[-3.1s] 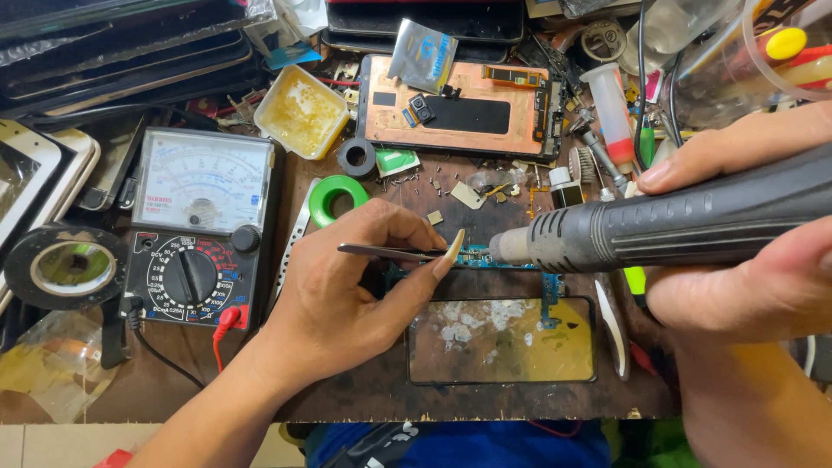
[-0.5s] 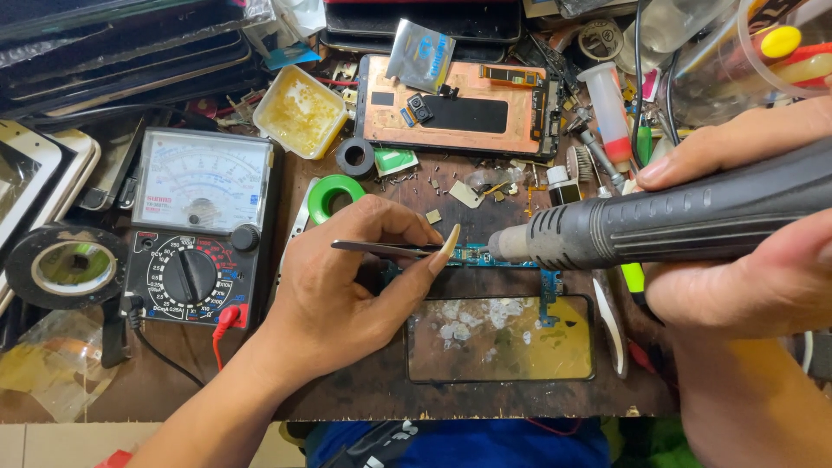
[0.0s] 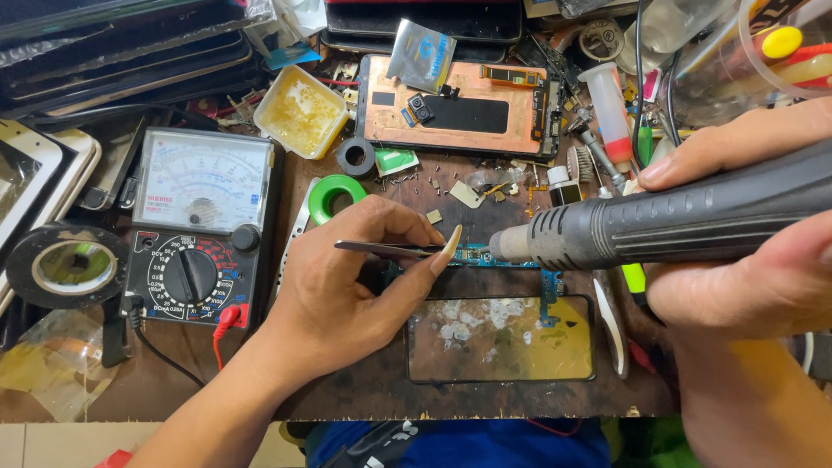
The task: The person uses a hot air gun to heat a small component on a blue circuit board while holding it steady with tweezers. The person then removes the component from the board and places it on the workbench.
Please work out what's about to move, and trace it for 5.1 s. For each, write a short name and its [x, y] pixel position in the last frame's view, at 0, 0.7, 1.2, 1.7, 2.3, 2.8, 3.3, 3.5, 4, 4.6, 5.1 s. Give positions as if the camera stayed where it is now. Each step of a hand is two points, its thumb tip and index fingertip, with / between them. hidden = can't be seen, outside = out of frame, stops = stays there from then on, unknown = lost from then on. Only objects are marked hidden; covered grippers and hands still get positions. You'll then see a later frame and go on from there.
black hot air gun: hidden [663, 225] [663, 226] [663, 225] [664, 226] [665, 226] [664, 226] [665, 226] [666, 226] [665, 230] [674, 239]

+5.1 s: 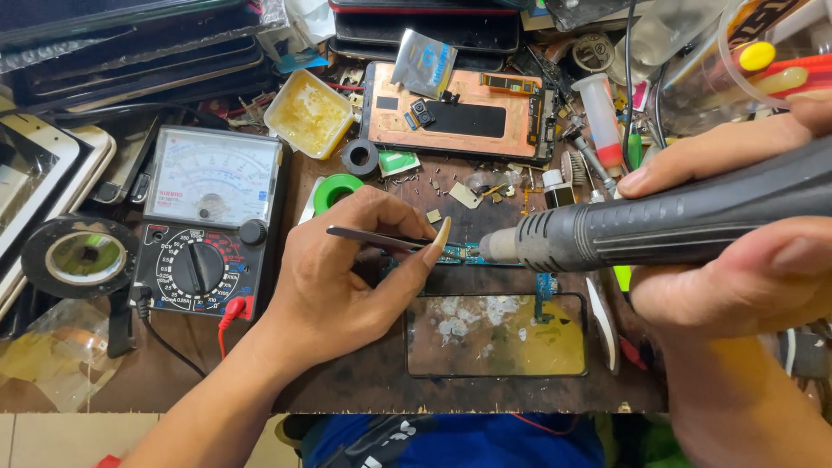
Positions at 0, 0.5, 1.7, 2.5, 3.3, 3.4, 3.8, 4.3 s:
black hot air gun: [657, 229] [668, 227] [729, 222] [656, 223] [658, 212] [658, 220] [663, 219] [655, 218]
metal tweezers: [386, 242] [384, 237] [372, 224] [372, 226] [372, 226] [376, 230] [385, 234] [390, 235]
left hand: [437, 243]/[421, 239] [436, 240]/[416, 236] [416, 222]/[394, 214] [426, 216]/[395, 216] [423, 222]/[398, 215] [425, 226]/[402, 219] [432, 235]/[409, 228] [437, 239]/[416, 231]
right hand: [808, 230]/[668, 221] outside/[690, 223] [804, 226]/[674, 240] [792, 212]/[696, 208] [800, 216]/[698, 207] [803, 211]/[699, 203] [813, 210]/[704, 200] [810, 214]/[700, 203]

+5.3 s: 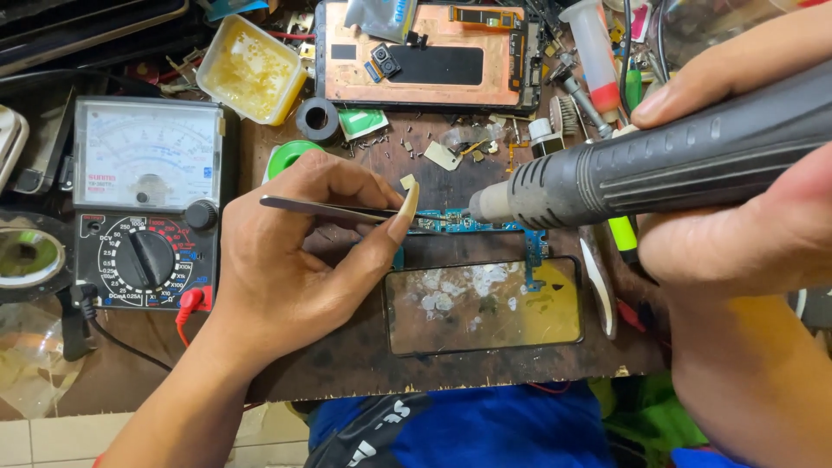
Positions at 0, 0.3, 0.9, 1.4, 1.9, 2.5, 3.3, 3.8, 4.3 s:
black hot air gun: [655, 169] [654, 169] [633, 178] [647, 176] [650, 182] [642, 211] [645, 187] [638, 182] [640, 173]
right hand: outside/[706, 139] outside/[703, 140] [818, 161]/[668, 137] outside/[680, 145] [678, 251]/[670, 147] [623, 254]/[686, 148] [697, 176]/[668, 143] [624, 179]/[650, 198] [821, 174]/[680, 139]

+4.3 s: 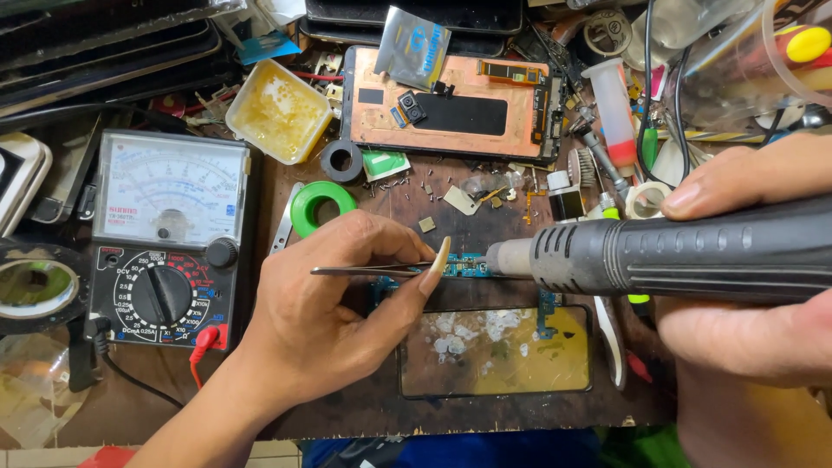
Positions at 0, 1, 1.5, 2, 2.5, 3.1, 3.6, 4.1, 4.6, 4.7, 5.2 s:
right hand: outside/[705, 221] outside/[700, 221] outside/[690, 223] [799, 254]/[689, 228] outside/[682, 216] [823, 262]/[681, 221] outside/[688, 221] stops

